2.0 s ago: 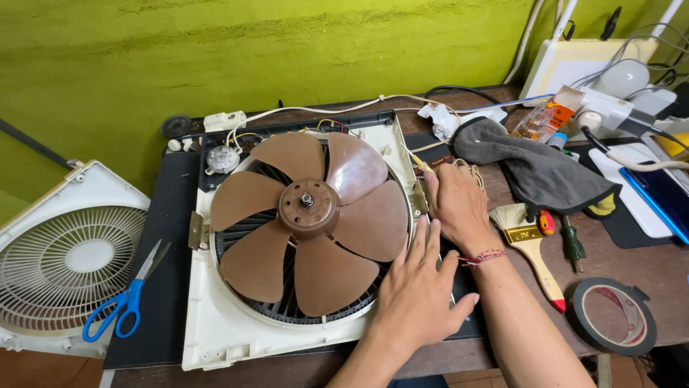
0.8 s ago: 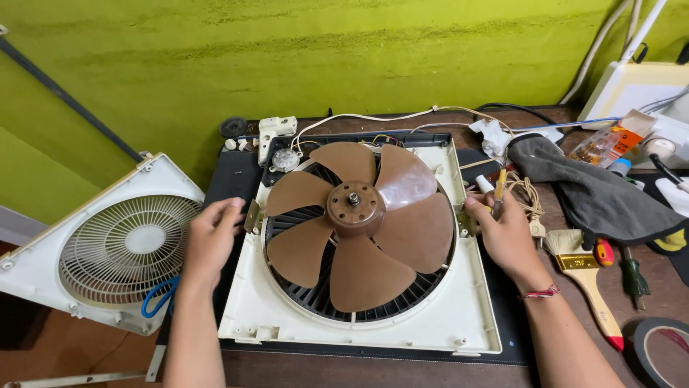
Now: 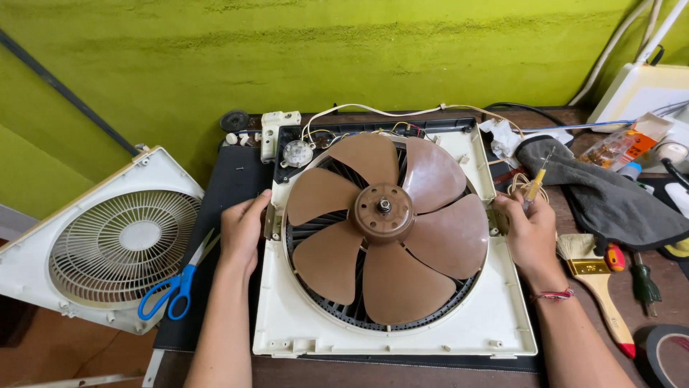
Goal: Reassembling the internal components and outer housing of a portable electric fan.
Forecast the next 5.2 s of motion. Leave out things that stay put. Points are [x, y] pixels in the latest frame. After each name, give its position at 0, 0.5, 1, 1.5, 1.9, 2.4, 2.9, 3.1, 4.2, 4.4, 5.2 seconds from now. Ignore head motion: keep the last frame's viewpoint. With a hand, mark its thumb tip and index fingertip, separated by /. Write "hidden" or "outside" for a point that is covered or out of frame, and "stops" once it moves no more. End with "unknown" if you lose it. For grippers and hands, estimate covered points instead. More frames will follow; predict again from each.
left hand: [269, 196]/[273, 203] [267, 195]/[250, 224] [187, 199]/[209, 202] [268, 204]/[271, 200] [260, 199]/[270, 198] [237, 215]/[230, 214] [251, 206]/[253, 202] [245, 201]/[248, 186] [265, 197]/[254, 188] [263, 197]/[253, 188] [255, 205]/[258, 199]
right hand: [498, 200]/[512, 212] [509, 190]/[497, 203] [518, 187]/[509, 211] [504, 193]/[507, 211] [504, 194]/[507, 209] [506, 192]/[508, 212] [504, 193]/[509, 211] [504, 194]/[504, 205] stops

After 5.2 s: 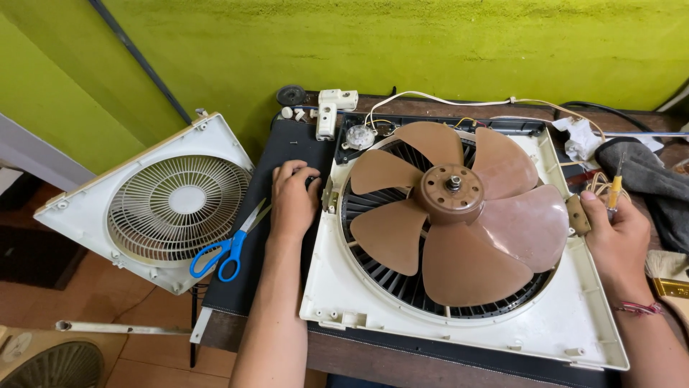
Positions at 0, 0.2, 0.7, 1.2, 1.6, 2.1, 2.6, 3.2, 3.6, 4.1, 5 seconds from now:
left hand: [314, 180]/[317, 174] [313, 179]/[318, 176] [309, 181]/[313, 177] [305, 167]/[307, 161] [300, 164]/[303, 160] [295, 179]/[301, 172] [301, 178]/[305, 174] [313, 168]/[311, 162] [321, 183]/[313, 170] [309, 175]/[312, 167] [315, 176]/[317, 169]

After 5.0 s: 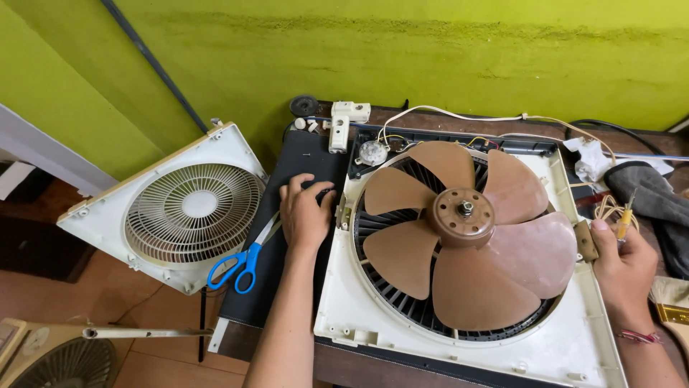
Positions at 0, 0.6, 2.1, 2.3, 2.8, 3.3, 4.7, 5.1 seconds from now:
white box fan housing with brown blades: [461, 242] [461, 242] [457, 246] [459, 247] [461, 248] [465, 249] [491, 241] [493, 225]
yellow-handled screwdriver: [624, 222] [611, 219] hidden hidden hidden hidden hidden hidden
left hand: [329, 193]/[331, 185] [322, 185]/[320, 175] [355, 187]/[349, 188] [352, 198]/[351, 199] [356, 210]/[356, 209] [350, 211]/[351, 210] [431, 365]/[436, 347] [437, 337]/[443, 336]
right hand: [600, 224]/[594, 235] [597, 223]/[601, 250] [596, 259]/[585, 266] [598, 255]/[592, 263] [620, 259]/[600, 266] [615, 263]/[609, 263] [509, 118]/[496, 119] [500, 115]/[493, 116]

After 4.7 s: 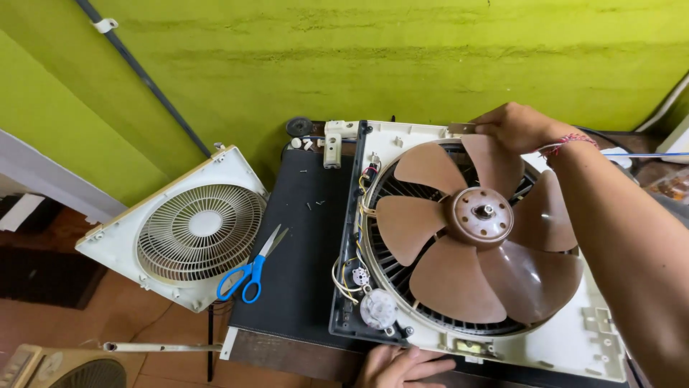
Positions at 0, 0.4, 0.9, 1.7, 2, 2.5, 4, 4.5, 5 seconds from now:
white box fan housing with brown blades: [472, 237] [473, 222] [469, 219] [465, 213] stops
small round wired rotary switch: [361, 277] [361, 277] [361, 277] [361, 277] [361, 277] [367, 262] stops
left hand: [419, 348]/[426, 335] [423, 322]/[431, 324] [430, 326]/[438, 325] [354, 227]/[348, 209] [361, 235]/[348, 201] [359, 251]/[349, 200] stops
right hand: [480, 126]/[470, 128] [473, 124]/[468, 125] [456, 122]/[457, 127] [403, 212]/[404, 212] [396, 258]/[382, 248] [387, 267]/[375, 250] [377, 257]/[367, 247] [376, 256]/[360, 242] [378, 261]/[363, 255]

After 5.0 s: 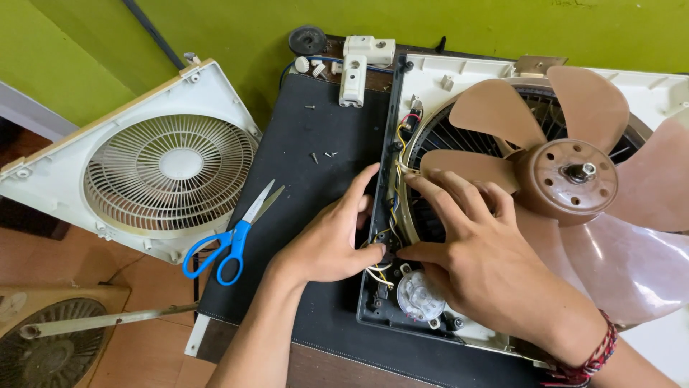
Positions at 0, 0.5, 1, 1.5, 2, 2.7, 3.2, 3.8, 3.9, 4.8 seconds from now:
right hand: [417, 269]/[394, 256] [417, 266]/[396, 256] [415, 273]/[393, 253] [432, 249]/[403, 229] [417, 272]/[394, 254] [431, 263]/[387, 247] [424, 264]/[402, 246] stops

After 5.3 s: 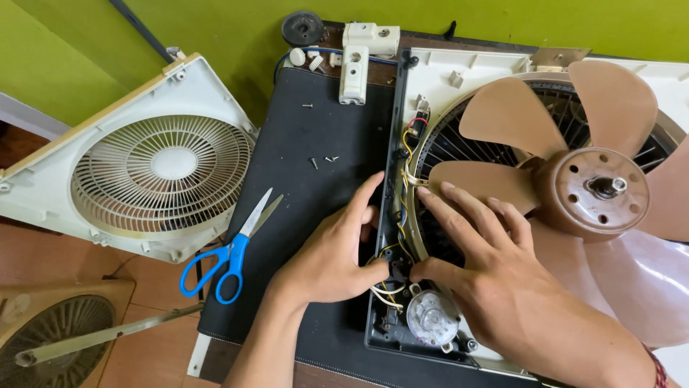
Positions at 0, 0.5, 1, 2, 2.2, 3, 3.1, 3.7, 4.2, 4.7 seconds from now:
left hand: [382, 261]/[382, 172] [380, 265]/[384, 173] [377, 264]/[383, 174] [394, 269]/[383, 173] [395, 269]/[383, 173] [380, 243]/[388, 174] [380, 243]/[388, 175] [390, 256]/[384, 174] [396, 265]/[387, 171] [396, 266]/[387, 170]
right hand: [441, 291]/[416, 278] [439, 289]/[396, 263] [434, 287]/[399, 257] [447, 287]/[401, 269] [446, 287]/[400, 269] [446, 285]/[407, 271] [445, 284]/[409, 270] [442, 286]/[398, 268] [454, 288]/[404, 269] [444, 288]/[406, 268]

